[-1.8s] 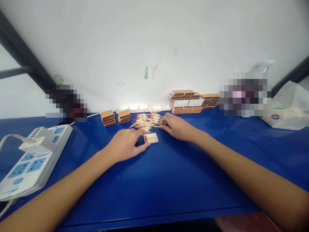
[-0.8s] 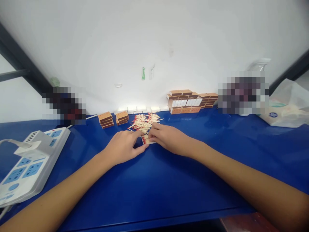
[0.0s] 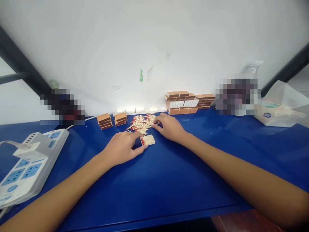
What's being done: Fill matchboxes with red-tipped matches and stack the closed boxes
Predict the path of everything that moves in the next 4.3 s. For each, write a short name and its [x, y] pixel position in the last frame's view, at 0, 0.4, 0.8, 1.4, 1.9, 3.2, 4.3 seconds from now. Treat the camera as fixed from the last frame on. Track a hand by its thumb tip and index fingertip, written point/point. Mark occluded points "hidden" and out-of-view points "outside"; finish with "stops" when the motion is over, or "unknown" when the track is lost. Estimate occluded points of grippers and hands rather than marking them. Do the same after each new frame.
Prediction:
white matchbox tray: [148, 140] [148, 139] [147, 139] [147, 139] [146, 140] [147, 140] [150, 147]
pinch of red-tipped matches: [152, 124] [152, 123] [152, 123] [146, 136] [146, 137] [147, 138] hidden
left hand: [145, 145]/[142, 139] [146, 145]/[142, 139] [145, 145]/[141, 140] [145, 144]/[141, 139] [145, 145]/[141, 139] [145, 145]/[141, 139] [147, 152]/[144, 146]
right hand: [153, 125]/[155, 124] [152, 123]/[154, 125] [155, 122]/[157, 124] [150, 135]/[152, 137] [149, 138]/[148, 139] [150, 138]/[153, 139] [147, 133]/[149, 135]

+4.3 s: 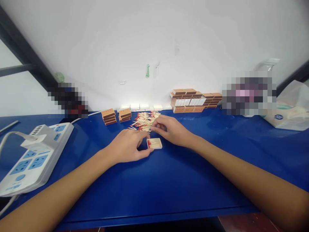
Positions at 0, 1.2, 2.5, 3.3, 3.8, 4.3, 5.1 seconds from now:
white matchbox tray: [154, 144] [151, 137] [150, 139] [146, 133] [141, 126] [143, 132] [141, 130]
red-tipped match: hidden hidden hidden hidden [145, 138] [153, 129] [147, 128]
left hand: [152, 149]/[148, 143] [150, 142]/[144, 136] [150, 144]/[144, 140] [144, 138]/[140, 133] [138, 132]/[134, 125] [141, 140]/[139, 133] [140, 135]/[137, 130]
right hand: [152, 130]/[154, 132] [157, 134]/[159, 135] [152, 140]/[151, 141] [154, 128]/[153, 131] [151, 136]/[153, 138] [158, 127]/[160, 130] [148, 132]/[148, 134]

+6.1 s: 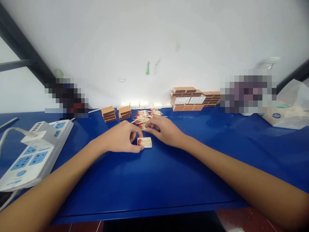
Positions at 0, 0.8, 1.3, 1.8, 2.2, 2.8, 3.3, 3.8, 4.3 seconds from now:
white matchbox tray: [145, 142] [145, 138] [145, 138] [146, 137] [146, 137] [145, 135] [145, 135] [148, 139] [149, 138]
pinch of red-tipped matches: hidden [154, 128] [156, 129] [154, 129] [153, 129] [154, 130] [155, 129] [148, 137] [149, 136]
left hand: [142, 147]/[141, 141] [143, 144]/[141, 139] [144, 143]/[142, 138] [144, 143]/[142, 138] [145, 144]/[143, 139] [144, 141]/[142, 136] [144, 141]/[141, 136] [148, 144]/[142, 141] [148, 144]/[142, 141]
right hand: [147, 128]/[148, 128] [158, 127]/[159, 128] [161, 125]/[163, 127] [155, 128]/[157, 129] [156, 129]/[158, 128] [156, 129]/[159, 130] [160, 127]/[162, 130] [151, 136]/[152, 138] [153, 135]/[155, 137]

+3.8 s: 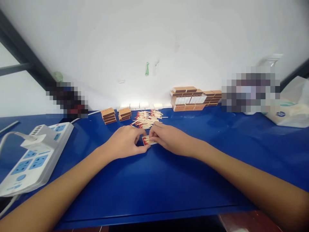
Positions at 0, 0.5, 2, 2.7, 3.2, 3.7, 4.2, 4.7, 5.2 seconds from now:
orange matchbox sleeve: [208, 92] [208, 92] [208, 92] [208, 92] [208, 92] [208, 92] [208, 92] [210, 89] [224, 73]
orange matchbox sleeve: [217, 92] [217, 92] [217, 92] [217, 92] [218, 91] [220, 90] [220, 89] [221, 86] [235, 75]
right hand: [151, 137]/[153, 139] [154, 137]/[155, 138] [153, 134]/[155, 135] [152, 137]/[152, 138] [206, 83]/[205, 85] unknown

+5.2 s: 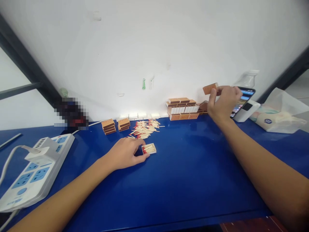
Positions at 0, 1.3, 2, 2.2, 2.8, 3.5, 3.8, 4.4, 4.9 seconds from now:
white matchbox tray: [149, 149] [143, 133] [141, 136] [140, 137] hidden hidden hidden hidden hidden
orange matchbox sleeve: [210, 89] [152, 127] [145, 134] [144, 135] [140, 129] [125, 120] stops
orange matchbox sleeve: [221, 89] [212, 126] stops
white matchbox tray: [155, 115] [155, 115] [155, 115] [155, 115] [155, 115] [155, 115] [155, 115] [151, 120] [149, 143]
left hand: [148, 154]/[144, 149] [144, 137]/[139, 131] [148, 143]/[141, 130] [149, 143]/[142, 131] [139, 134]/[136, 124] [123, 124]/[123, 119] [131, 128]/[132, 122] [140, 136]/[137, 130] [147, 150]/[145, 143]
right hand: [214, 92]/[213, 92] [154, 125]/[155, 122] [149, 136]/[143, 131] [149, 140]/[142, 129] [156, 134]/[152, 123] [161, 130]/[163, 131] [158, 121]/[159, 123] [151, 123]/[152, 124] [158, 128]/[161, 131]

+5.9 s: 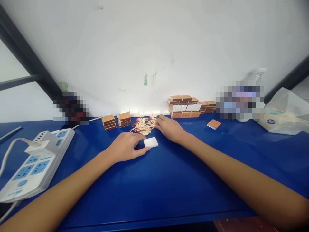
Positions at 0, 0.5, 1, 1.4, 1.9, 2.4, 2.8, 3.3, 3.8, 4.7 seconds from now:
white matchbox tray: [151, 142] [149, 140] [147, 137] [147, 137] [147, 137] [147, 138] [148, 139] [148, 139] stops
pinch of red-tipped matches: hidden hidden [157, 126] [159, 123] [152, 131] [149, 134] [149, 136] [149, 140] stops
left hand: [148, 148]/[146, 142] [147, 145]/[146, 139] [145, 142]/[143, 137] [145, 142]/[144, 136] [145, 143]/[144, 136] [145, 143]/[145, 136] [146, 144]/[146, 136] [147, 144]/[146, 137] [146, 144]/[146, 138] [147, 146]/[145, 140]
right hand: [156, 125]/[157, 126] [156, 126]/[158, 125] [157, 126]/[160, 126] [162, 123]/[163, 124] [155, 130]/[156, 130] [154, 133]/[155, 134] [154, 134]/[155, 135] [154, 137]/[154, 134] [157, 139]/[161, 142] [155, 139]/[153, 139]

